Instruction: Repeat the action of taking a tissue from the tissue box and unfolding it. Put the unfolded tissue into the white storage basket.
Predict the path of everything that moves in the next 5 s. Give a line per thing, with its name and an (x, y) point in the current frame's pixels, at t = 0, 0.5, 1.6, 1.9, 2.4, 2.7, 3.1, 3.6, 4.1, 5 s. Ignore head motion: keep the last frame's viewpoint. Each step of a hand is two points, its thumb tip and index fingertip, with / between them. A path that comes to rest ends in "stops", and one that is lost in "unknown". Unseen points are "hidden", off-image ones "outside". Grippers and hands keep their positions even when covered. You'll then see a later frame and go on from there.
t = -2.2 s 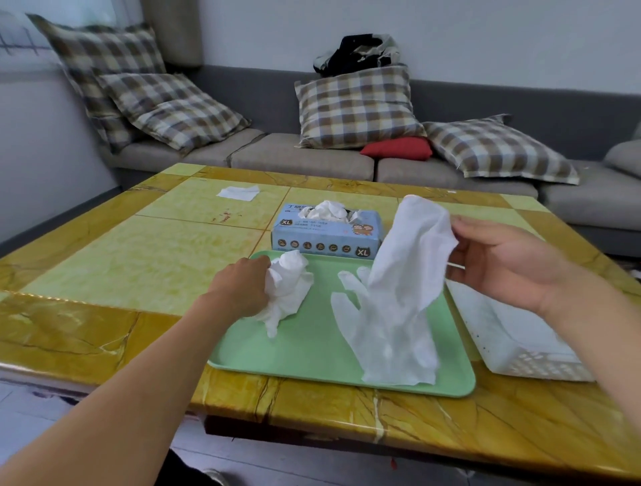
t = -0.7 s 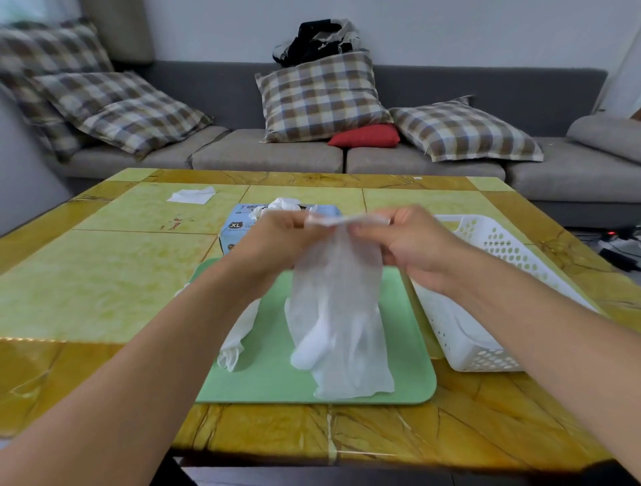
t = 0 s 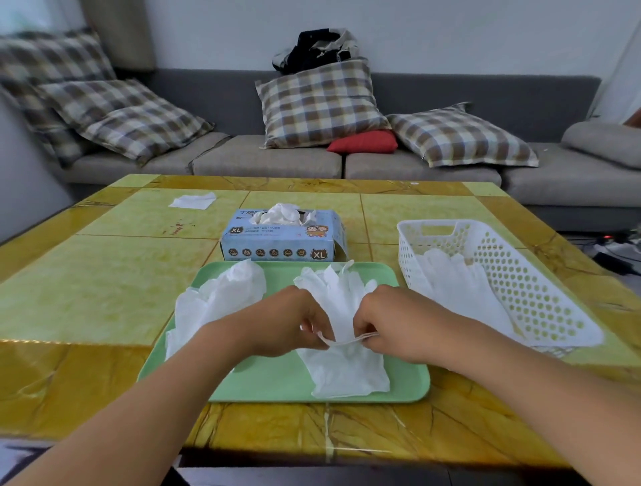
white disposable glove: (339, 306) (342, 333) (347, 331) (348, 332) (347, 333) (346, 332) (350, 339) (354, 335) (353, 338) (354, 333)
left hand: (325, 343)/(336, 337) (336, 363)/(332, 349) (334, 302)/(310, 296) (331, 320)/(307, 287) (329, 320)/(310, 291) (329, 323)/(309, 295) (356, 322)/(362, 274) (352, 328)/(345, 279) (354, 324)/(347, 281) (359, 344)/(352, 284)
right hand: (370, 336)/(357, 342) (360, 380)/(360, 364) (348, 269)/(353, 279) (324, 273)/(330, 270) (351, 284)/(344, 281) (355, 278)/(356, 273) (343, 287)/(371, 278) (367, 283)/(377, 282) (359, 286)/(355, 272) (368, 287)/(363, 271)

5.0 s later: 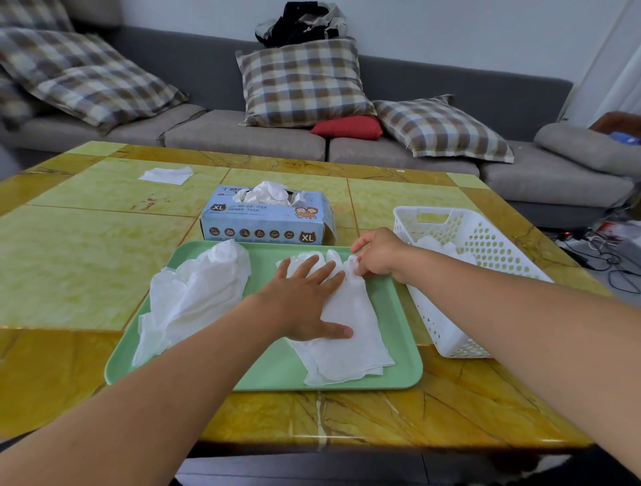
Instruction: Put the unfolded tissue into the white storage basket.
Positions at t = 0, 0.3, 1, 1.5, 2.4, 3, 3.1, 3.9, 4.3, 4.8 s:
white disposable glove: (343, 319) (344, 319) (340, 318) (336, 322) (369, 285) (446, 258) (508, 222) (512, 169) (484, 263) (487, 267)
white disposable glove: hidden hidden hidden (336, 364) (358, 287) (418, 266) (466, 234) (490, 182) (469, 269) hidden
left hand: (350, 330)/(343, 269) (344, 332)/(338, 263) (348, 383)/(324, 375) (314, 369)/(298, 374) (358, 266)/(361, 274) (431, 186)/(425, 174) (495, 130)/(480, 144) (502, 134)/(500, 136) (443, 293)/(458, 289) (463, 312)/(458, 319)
right hand: (357, 272)/(353, 257) (346, 277)/(356, 266) (369, 355)/(370, 359) (353, 378)/(354, 360) (394, 261)/(400, 266) (454, 191)/(426, 187) (514, 141)/(479, 141) (529, 135)/(512, 134) (493, 303)/(492, 292) (480, 289)/(481, 297)

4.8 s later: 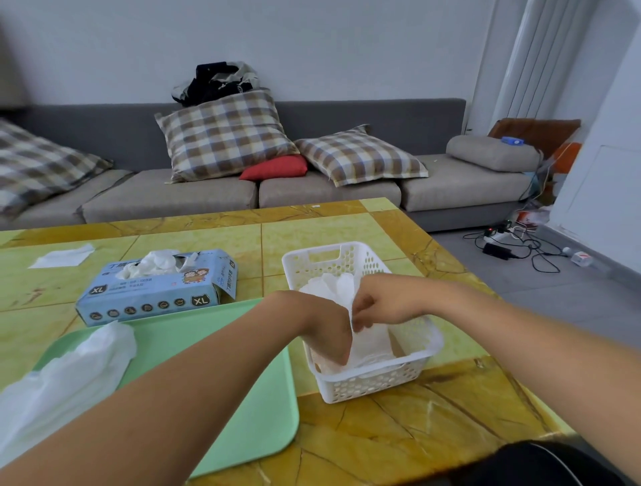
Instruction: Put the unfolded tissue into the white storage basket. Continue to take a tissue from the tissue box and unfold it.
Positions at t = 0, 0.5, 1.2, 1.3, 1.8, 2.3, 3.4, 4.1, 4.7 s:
white disposable glove: (346, 306) (350, 327) (327, 318) stops
white disposable glove: hidden hidden hidden hidden (36, 401) (74, 394) (98, 374) (203, 291) (174, 341)
crumpled pile of white gloves: (65, 386) (65, 386) (65, 386) (53, 417) (40, 426) (59, 422) (28, 433) (59, 393) outside
left hand: (339, 351)/(342, 357) (326, 342)/(328, 317) (100, 331)/(109, 319) (45, 366)/(49, 341) (40, 424)/(53, 384) (42, 423)/(56, 400) (99, 384)/(77, 398) (50, 397)/(26, 391) (174, 304)/(184, 301)
right hand: (354, 324)/(357, 331) (347, 338)/(327, 280) (124, 367)/(127, 359) (73, 393)/(90, 364) (23, 442)/(54, 412) (107, 416)/(115, 410) (130, 371)/(116, 376) (215, 264)/(195, 259) (199, 319)/(195, 300)

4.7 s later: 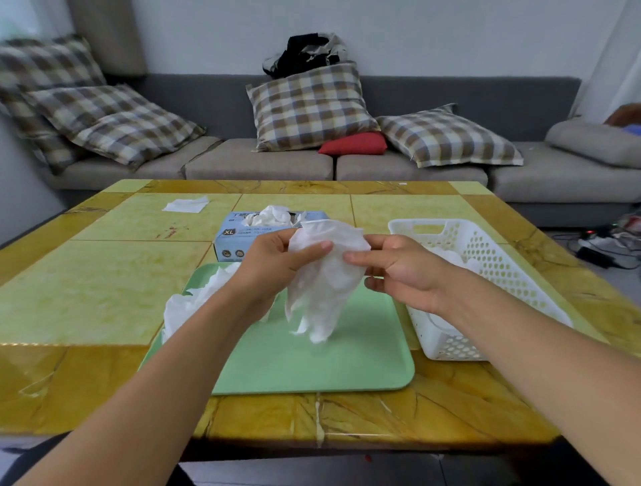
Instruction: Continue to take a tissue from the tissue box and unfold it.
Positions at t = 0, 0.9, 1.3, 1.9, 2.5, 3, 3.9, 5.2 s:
white disposable glove: (324, 276) (327, 273) (318, 283) (321, 338) (316, 359) stops
white disposable glove: hidden hidden hidden hidden (224, 298) (261, 278) (332, 268) (323, 309)
crumpled pile of white gloves: (198, 303) (198, 303) (198, 303) (198, 303) (178, 336) (200, 316) (196, 304) (196, 304)
left hand: (329, 244)/(328, 244) (314, 221)/(315, 230) (298, 308)/(302, 300) (317, 343)/(311, 347) (213, 289)/(208, 268) (207, 327)/(209, 295) (318, 224)/(325, 225) (320, 269)/(302, 274)
right hand: (342, 261)/(335, 246) (341, 240)/(344, 214) (343, 297)/(328, 288) (319, 346)/(317, 335) (217, 307)/(222, 279) (284, 269)/(277, 271) (349, 245)/(336, 247) (331, 274)/(334, 270)

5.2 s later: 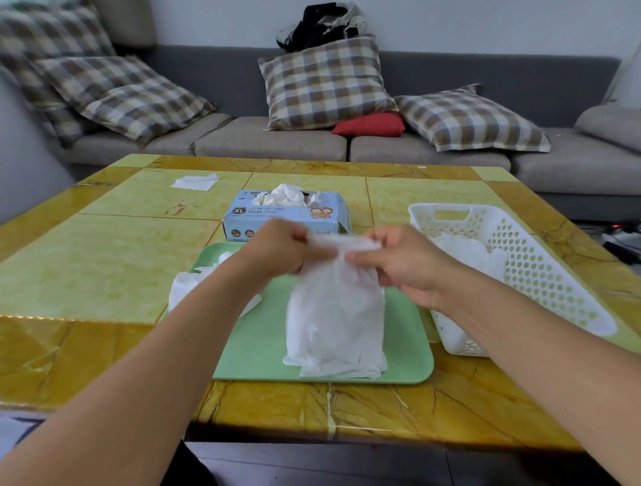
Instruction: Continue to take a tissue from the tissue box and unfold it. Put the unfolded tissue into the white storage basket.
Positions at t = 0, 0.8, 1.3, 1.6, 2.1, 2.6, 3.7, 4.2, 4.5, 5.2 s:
white disposable glove: (338, 296) (335, 291) (336, 300) (330, 305) (326, 317) (326, 327) (338, 316) (337, 316) (337, 316) (324, 314)
left hand: (336, 253)/(316, 258) (313, 320)/(305, 277) (303, 306)/(303, 290) (291, 297)/(296, 302) (282, 291)/(285, 291) (286, 283)/(284, 288) (329, 319)/(326, 275) (342, 323)/(326, 268) (335, 346)/(328, 276) (311, 381)/(306, 358)
right hand: (348, 259)/(351, 255) (371, 312)/(365, 315) (364, 321)/(359, 328) (345, 322)/(355, 333) (343, 366)/(348, 356) (309, 292)/(324, 299) (368, 264)/(369, 265) (364, 282)/(378, 281) (380, 285)/(383, 284) (349, 355)/(341, 353)

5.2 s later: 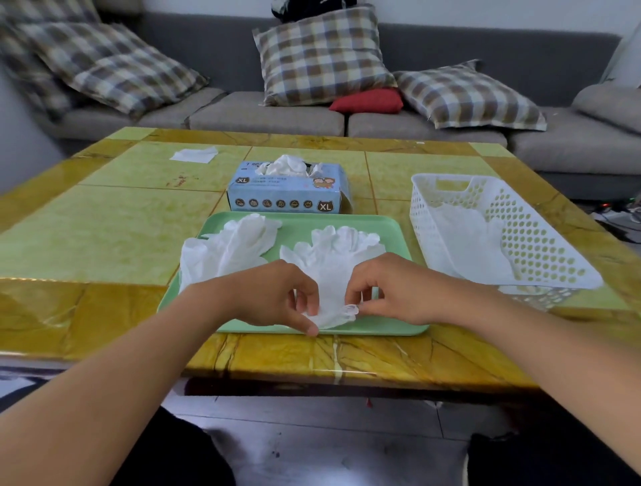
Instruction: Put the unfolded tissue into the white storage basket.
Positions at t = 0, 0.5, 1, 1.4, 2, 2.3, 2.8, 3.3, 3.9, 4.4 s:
white disposable glove: (333, 315) (333, 315) (327, 278) (380, 223) (524, 118) (558, 173) (557, 78) (499, 234) hidden hidden
white disposable glove: (330, 273) (326, 270) (327, 270) (377, 218) (512, 118) (547, 169) (551, 77) (493, 233) (474, 256) (473, 256)
left hand: (319, 332)/(314, 314) (303, 314)/(293, 309) (311, 342)/(306, 301) (354, 146)/(361, 150) (535, 30)/(527, 39) (597, 60)/(593, 67) (566, 26)/(556, 30) (473, 276)/(480, 273) (458, 252)/(459, 239) (450, 254)/(442, 234)
right hand: (354, 310)/(346, 309) (346, 296)/(335, 297) (341, 307)/(335, 307) (402, 146)/(388, 156) (579, 20)/(543, 39) (632, 67)/(588, 85) (609, 26)/(593, 25) (518, 274)/(501, 271) (478, 279)/(478, 238) (482, 275)/(472, 230)

